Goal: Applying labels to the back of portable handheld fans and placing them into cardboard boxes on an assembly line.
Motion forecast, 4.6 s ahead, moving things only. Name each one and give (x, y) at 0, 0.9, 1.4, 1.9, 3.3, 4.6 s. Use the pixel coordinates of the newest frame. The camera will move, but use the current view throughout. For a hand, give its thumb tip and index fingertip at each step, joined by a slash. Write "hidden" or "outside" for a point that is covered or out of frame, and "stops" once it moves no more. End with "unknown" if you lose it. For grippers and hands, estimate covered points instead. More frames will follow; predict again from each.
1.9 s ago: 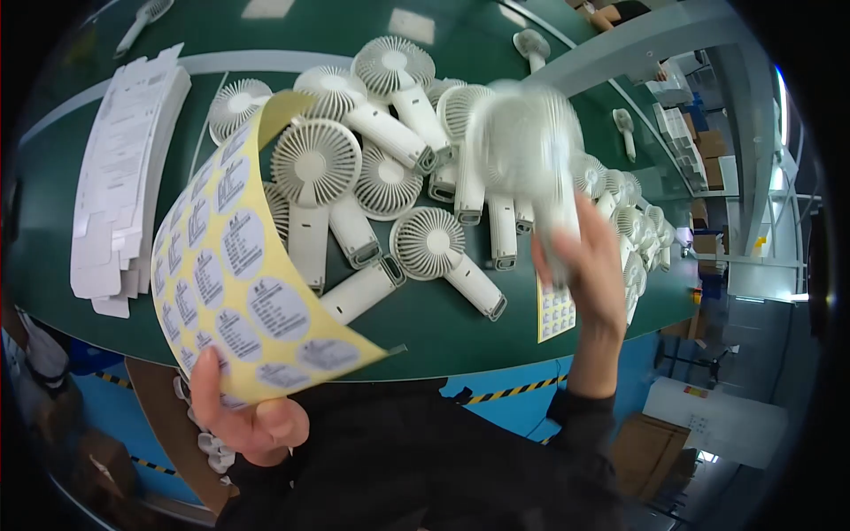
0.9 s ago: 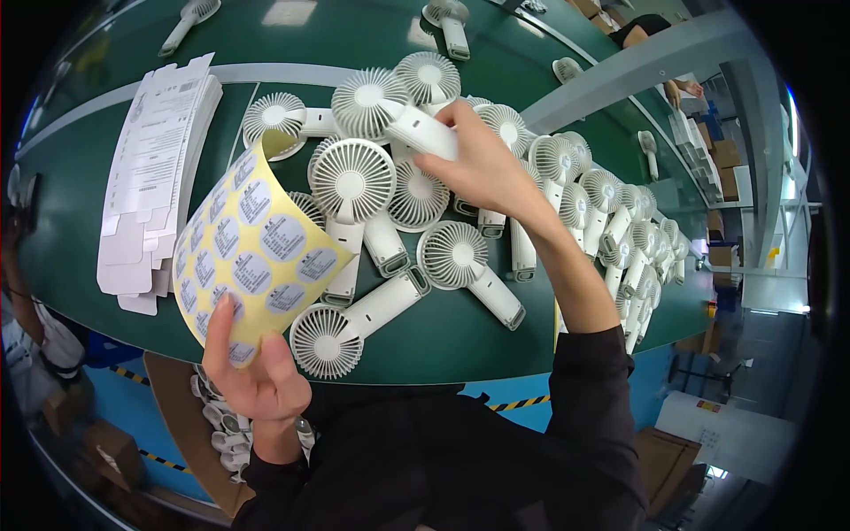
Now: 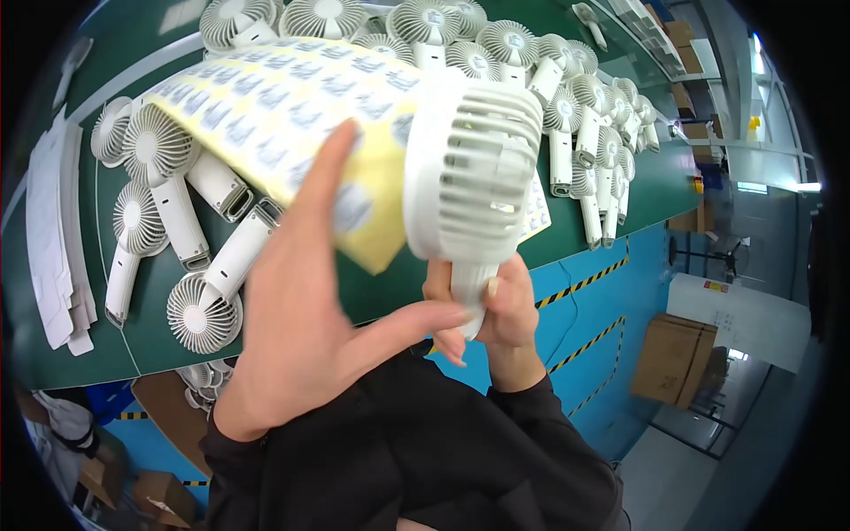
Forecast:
yellow label sheet: (299, 126) (228, 71) (207, 122) (309, 137) (353, 149) (269, 135)
white handheld fan: (471, 206) (498, 189) (491, 193) (492, 195) (455, 190) (455, 190)
round printed label: hidden hidden hidden hidden (392, 233) (460, 187)
left hand: (437, 298)/(365, 155) (173, 382)/(137, 74) (150, 257)/(80, 185) (266, 200)/(233, 128) (348, 247)/(358, 212) (243, 219)/(231, 186)
right hand: (495, 272)/(429, 229) (478, 242)/(493, 224) (476, 240)/(500, 224) (481, 237)/(497, 223) (416, 234)/(413, 214) (468, 188)/(474, 184)

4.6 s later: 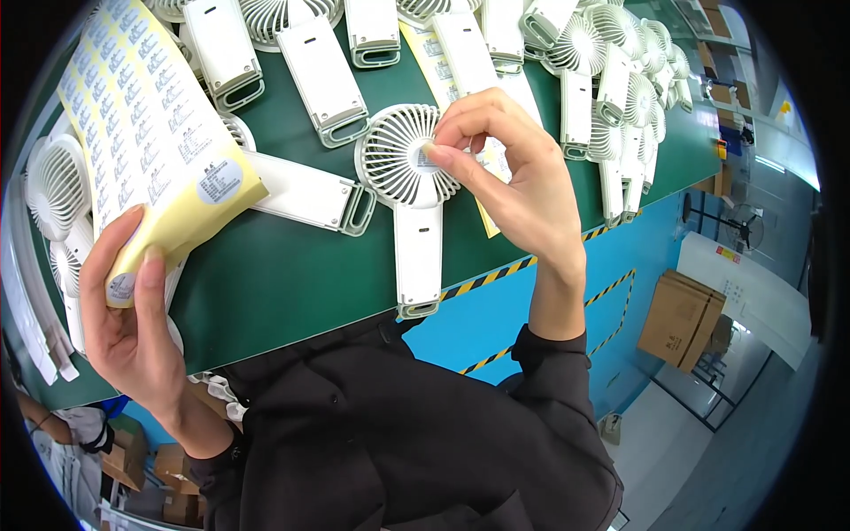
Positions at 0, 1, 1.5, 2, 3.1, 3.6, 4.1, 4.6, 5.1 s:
yellow label sheet: (153, 139) (130, 133) (76, 196) (88, 185) (130, 150) (164, 119) (195, 119) (171, 115) (140, 140)
white handheld fan: (414, 196) (436, 190) outside hidden hidden hidden hidden hidden hidden
white handheld fan: hidden hidden hidden hidden outside (430, 162) (417, 179) stops
round printed label: hidden hidden hidden hidden hidden (282, 201) (325, 255) (429, 127) (425, 133)
left hand: (141, 256)/(123, 219) (149, 302)/(116, 269) (118, 377)/(102, 326) (141, 364)/(118, 329) (170, 297)/(160, 253) (213, 268)/(177, 216) (229, 281)/(217, 247) (164, 265)/(152, 233) (140, 265)/(127, 231)
right hand: (439, 156)/(447, 150) (430, 252)/(474, 233) unknown

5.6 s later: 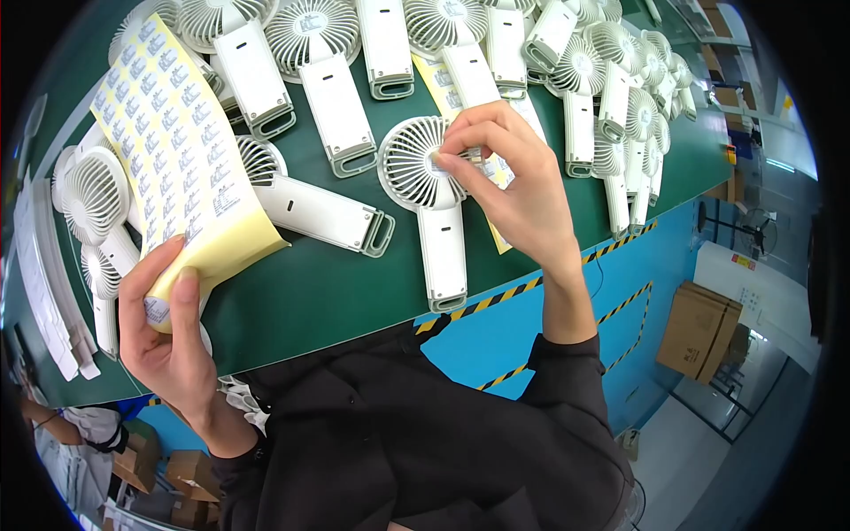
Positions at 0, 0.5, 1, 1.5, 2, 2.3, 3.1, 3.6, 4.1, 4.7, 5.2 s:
yellow label sheet: (179, 159) (181, 178) (148, 179) (98, 181) (56, 228) (51, 433) (101, 312) (106, 315) (108, 316) (110, 315) (106, 310)
white handheld fan: (432, 202) (432, 202) (438, 55) outside stops
white handheld fan: (167, 338) (167, 338) (167, 338) (167, 338) (167, 338) (167, 338) (193, 366) stops
round printed label: hidden hidden hidden hidden hidden (136, 292) (181, 338) (181, 334) (181, 336) stops
left hand: (178, 272)/(166, 241) (163, 294)/(150, 257) (163, 326)/(114, 296) (147, 282)/(113, 252) (157, 299)/(89, 261) (121, 488)/(88, 478) (149, 305)/(91, 321) (151, 309)/(87, 321) (151, 310)/(87, 321) (152, 309)/(90, 319) (149, 307)/(93, 318)
right hand: (444, 164)/(450, 152) (476, 141)/(497, 122) (372, 127)/(421, 41) unknown

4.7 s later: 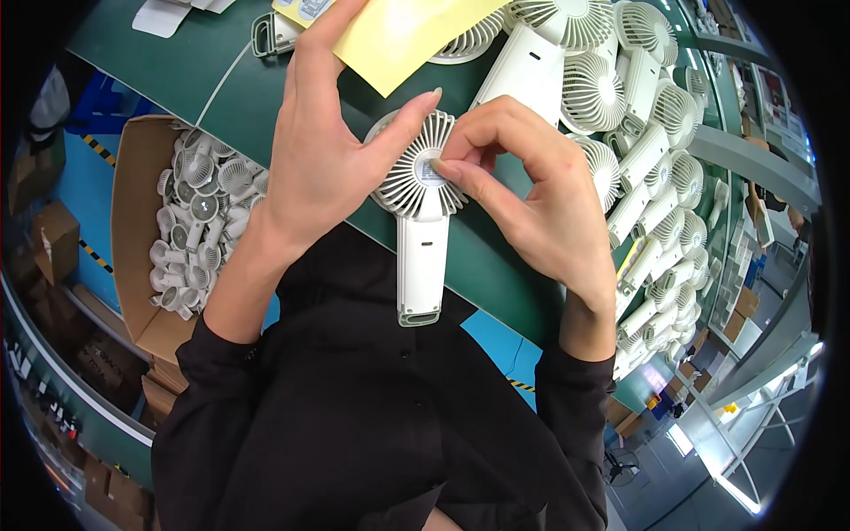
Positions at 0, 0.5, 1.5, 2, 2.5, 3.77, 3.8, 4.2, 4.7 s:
yellow label sheet: (392, 32) (390, 21) outside outside outside outside outside outside (412, 5)
white handheld fan: (420, 208) (420, 206) hidden (695, 14) (716, 103) stops
white handheld fan: hidden hidden hidden hidden outside (750, 172) (748, 175) (520, 170) (436, 193)
round printed label: (429, 170) (430, 167) hidden (698, 9) hidden hidden hidden hidden hidden
left hand: (425, 106)/outside (421, 99)/outside (290, 127)/(224, 64) (291, 140)/(219, 78) (294, 137)/(217, 70) (310, 77)/(299, 11) (297, 78)/(282, 8) (365, 69)/outside (399, 128)/(416, 45)
right hand: (451, 170)/(464, 160) (478, 171)/(504, 168) (700, 7)/(686, 13) (682, 10)/(672, 16) outside/(639, 15) (741, 202)/(726, 167) (736, 205)/(723, 169) (518, 241)/(536, 204) (496, 220)/(521, 199)

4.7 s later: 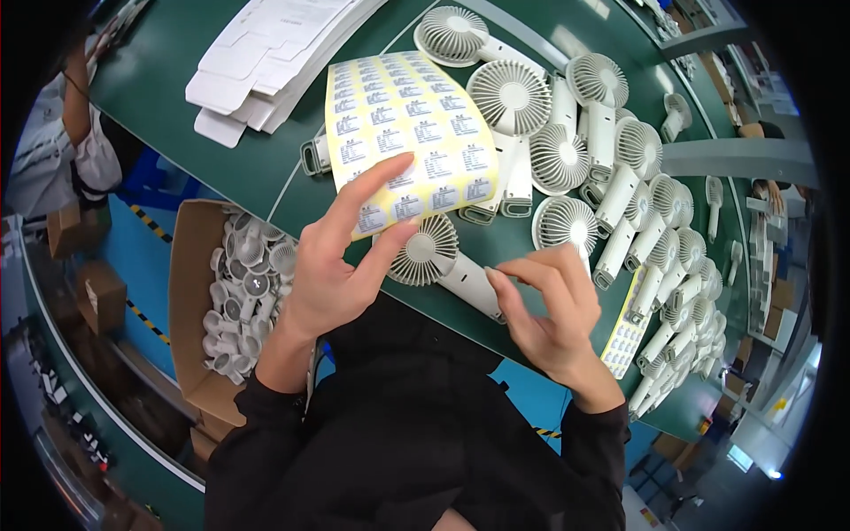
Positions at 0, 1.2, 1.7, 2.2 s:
white handheld fan: (445, 265) (423, 268) (430, 270) (430, 269)
left hand: (411, 226)/(412, 170) (438, 214)/(362, 158) unknown
right hand: (493, 279)/(504, 261) (447, 241)/(448, 232) (445, 241)/(448, 232) (440, 239)/(446, 226)

